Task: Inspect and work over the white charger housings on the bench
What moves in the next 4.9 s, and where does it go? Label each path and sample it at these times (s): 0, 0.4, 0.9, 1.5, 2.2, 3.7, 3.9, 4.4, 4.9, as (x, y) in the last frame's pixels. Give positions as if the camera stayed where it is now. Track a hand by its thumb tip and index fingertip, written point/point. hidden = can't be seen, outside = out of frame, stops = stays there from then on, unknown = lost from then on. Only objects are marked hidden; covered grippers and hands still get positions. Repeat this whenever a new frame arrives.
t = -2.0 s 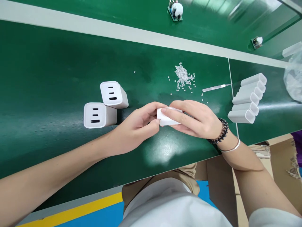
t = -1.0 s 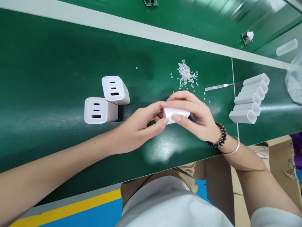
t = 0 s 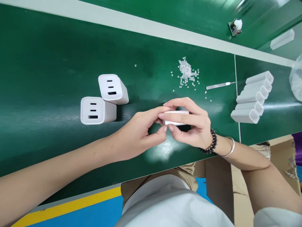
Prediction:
white charger housing: (176, 118) (176, 118) (176, 118) (173, 131) (188, 168) (196, 158) (185, 143) (187, 147) (187, 149)
left hand: (167, 129)/(178, 119) (163, 130)/(177, 122) (164, 130)/(176, 122) (183, 133)/(172, 134) (178, 186)/(181, 182) (185, 160)/(202, 147) (178, 139)/(192, 137) (174, 139)/(199, 135) (173, 141)/(196, 134)
right hand: (169, 125)/(160, 121) (168, 126)/(158, 127) (166, 128)/(160, 131) (172, 139)/(178, 113) (174, 172)/(175, 164) (208, 170)/(197, 174) (190, 143)/(182, 149) (199, 147)/(192, 161) (199, 150)/(195, 166)

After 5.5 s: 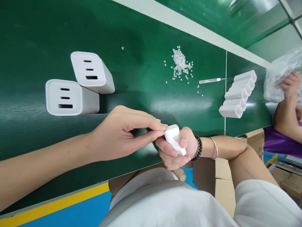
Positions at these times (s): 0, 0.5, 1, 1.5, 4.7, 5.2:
white charger housing: (175, 139) (174, 141) (172, 143) (171, 146) hidden hidden
left hand: (161, 131)/(166, 137) (157, 130)/(160, 142) (153, 135)/(160, 146) (147, 141)/(162, 147) (158, 137)/(157, 135) (158, 137)/(157, 134)
right hand: (183, 144)/(179, 154) (183, 149)/(178, 159) (179, 155)/(173, 161) (172, 166)/(172, 164) unknown

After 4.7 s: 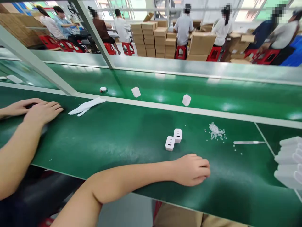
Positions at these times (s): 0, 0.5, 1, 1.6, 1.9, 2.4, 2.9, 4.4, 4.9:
white charger housing: (178, 135) (178, 135) (178, 135) (210, 151) (209, 156) (210, 155) (212, 156) (206, 155) (205, 154)
left hand: (207, 183)/(206, 182) (207, 183)/(205, 181) (207, 181)/(206, 182) (208, 165)/(197, 168) (209, 159)/(203, 159) (207, 156)/(205, 162) (205, 154)/(204, 164) (207, 159)/(201, 154) (212, 160)/(199, 157)

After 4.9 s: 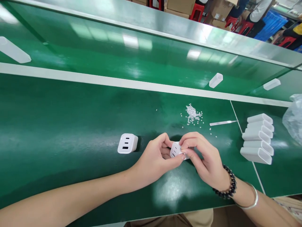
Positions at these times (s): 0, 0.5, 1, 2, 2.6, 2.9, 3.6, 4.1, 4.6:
white charger housing: (178, 151) (179, 152) (182, 155) (180, 156) (180, 156) (181, 156) (179, 157) (183, 150) (230, 81)
left hand: (187, 156)/(172, 152) (187, 156)/(171, 152) (189, 159)/(172, 154) (187, 161)/(172, 155) (186, 160)/(171, 155) (186, 161)/(171, 155) (184, 161)/(170, 154) (184, 152)/(172, 146) (183, 166)/(187, 151)
right hand: (188, 149)/(185, 152) (186, 150)/(185, 151) (183, 145)/(184, 146) (185, 152)/(184, 155) (181, 150)/(181, 153) (184, 151)/(183, 155) (180, 157)/(182, 156) (181, 152)/(179, 139) (224, 81)/(230, 78)

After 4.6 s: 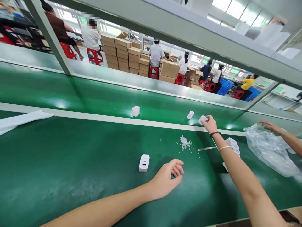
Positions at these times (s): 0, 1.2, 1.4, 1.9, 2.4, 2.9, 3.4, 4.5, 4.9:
white charger housing: (203, 120) (195, 115) stops
white charger housing: (144, 163) (155, 161) (184, 160) (180, 169) (183, 170) (183, 170) (183, 168) (186, 172) (186, 172)
left hand: (183, 178)/(184, 167) (181, 176)/(187, 172) (183, 169)/(183, 164) (184, 171)/(179, 171) (183, 171)/(184, 168) (181, 165)/(183, 176) (179, 163)/(184, 172) (185, 171)/(180, 173) (185, 172)/(180, 173)
right hand: (200, 120)/(203, 118) (148, 171)/(144, 151) (174, 168)/(178, 145) (176, 177)/(176, 159) (178, 177)/(175, 158) (179, 177)/(181, 162) (178, 175)/(181, 161) (188, 148)/(188, 150) (187, 149)/(188, 152)

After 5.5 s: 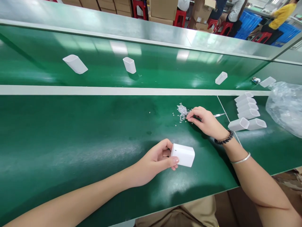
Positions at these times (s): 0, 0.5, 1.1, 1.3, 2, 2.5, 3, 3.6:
white charger housing: (183, 155) (183, 155) (175, 151) (175, 150) (176, 152) (177, 150) (181, 154) (182, 155)
left hand: (182, 160)/(175, 157) (182, 159)/(176, 157) (180, 155)/(169, 157) (180, 155)/(169, 156) (179, 157)/(169, 158) (179, 154)/(169, 155) (174, 146)/(171, 154) (183, 149)/(176, 154)
right hand: (189, 118)/(188, 121) (187, 120)/(186, 123) (181, 143)/(179, 149) (180, 146)/(178, 151) (175, 149)/(179, 151) (174, 147)/(172, 145) (173, 151)/(169, 149) (174, 153)/(169, 150)

